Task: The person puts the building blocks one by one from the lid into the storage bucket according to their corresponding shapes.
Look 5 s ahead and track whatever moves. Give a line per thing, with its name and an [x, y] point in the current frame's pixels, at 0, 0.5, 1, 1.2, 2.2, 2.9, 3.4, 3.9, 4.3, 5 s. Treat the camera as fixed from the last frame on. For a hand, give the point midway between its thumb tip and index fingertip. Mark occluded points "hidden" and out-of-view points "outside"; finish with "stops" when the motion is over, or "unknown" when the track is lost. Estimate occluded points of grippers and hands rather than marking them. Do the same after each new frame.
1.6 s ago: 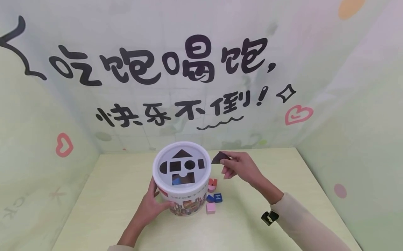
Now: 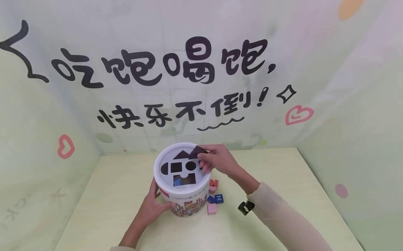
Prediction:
dark purple triangular block: [197, 152] [190, 152] [184, 152] [184, 152] [183, 151] [181, 152] hidden hidden hidden hidden
right hand: [191, 153] [183, 154] [177, 154] [177, 153] [175, 152] [174, 154] [177, 152] [188, 148] [196, 144] [206, 148]

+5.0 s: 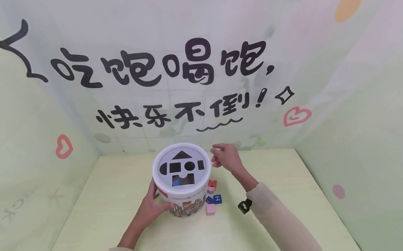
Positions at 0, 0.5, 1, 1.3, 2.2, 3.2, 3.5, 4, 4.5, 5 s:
small red rectangular block: [215, 183] [215, 183] [215, 183] [215, 183] [215, 183] [214, 182] [214, 182] [217, 178] [218, 176] [217, 171]
right hand: [205, 148] [207, 158] [209, 167] [210, 175] [209, 183] [209, 182] [208, 182] [209, 178] [210, 176] [210, 172]

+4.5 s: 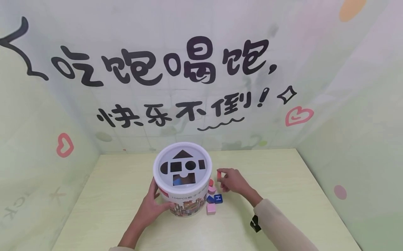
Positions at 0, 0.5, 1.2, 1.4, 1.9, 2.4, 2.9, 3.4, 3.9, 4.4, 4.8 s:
small red rectangular block: [219, 176] [219, 171] [219, 168] [217, 166] [215, 163] [215, 161] [213, 158] [207, 159] [203, 161] [201, 162] hidden
right hand: [211, 175] [211, 172] [209, 170] [207, 168] [204, 165] [204, 161] [204, 158] [197, 159] stops

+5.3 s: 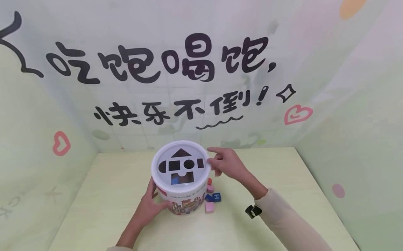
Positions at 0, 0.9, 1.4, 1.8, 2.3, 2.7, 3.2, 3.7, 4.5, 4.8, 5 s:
right hand: [201, 156] [207, 164] [208, 173] [210, 180] [211, 187] [211, 192] [210, 196] stops

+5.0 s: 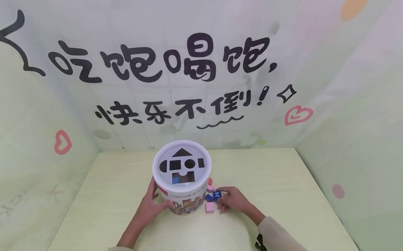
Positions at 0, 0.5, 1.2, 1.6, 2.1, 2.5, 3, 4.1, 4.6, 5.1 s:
blue cube with white letter H: [217, 195] [217, 192] [215, 185] [216, 181] [218, 176] [217, 173] [214, 172] [200, 170] [193, 164] [184, 164]
right hand: [210, 196] [210, 193] [208, 186] [209, 182] [212, 177] [211, 174] [207, 173] [194, 171] [186, 165] [177, 165]

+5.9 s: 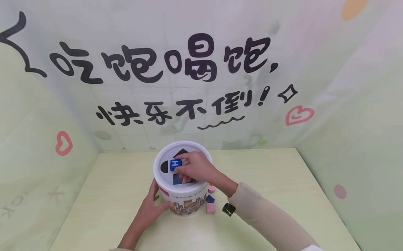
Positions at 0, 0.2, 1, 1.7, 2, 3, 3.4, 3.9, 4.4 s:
right hand: [169, 165] [169, 165] [175, 162] [193, 160] [202, 160] [213, 178] [212, 181] [210, 185] [210, 185]

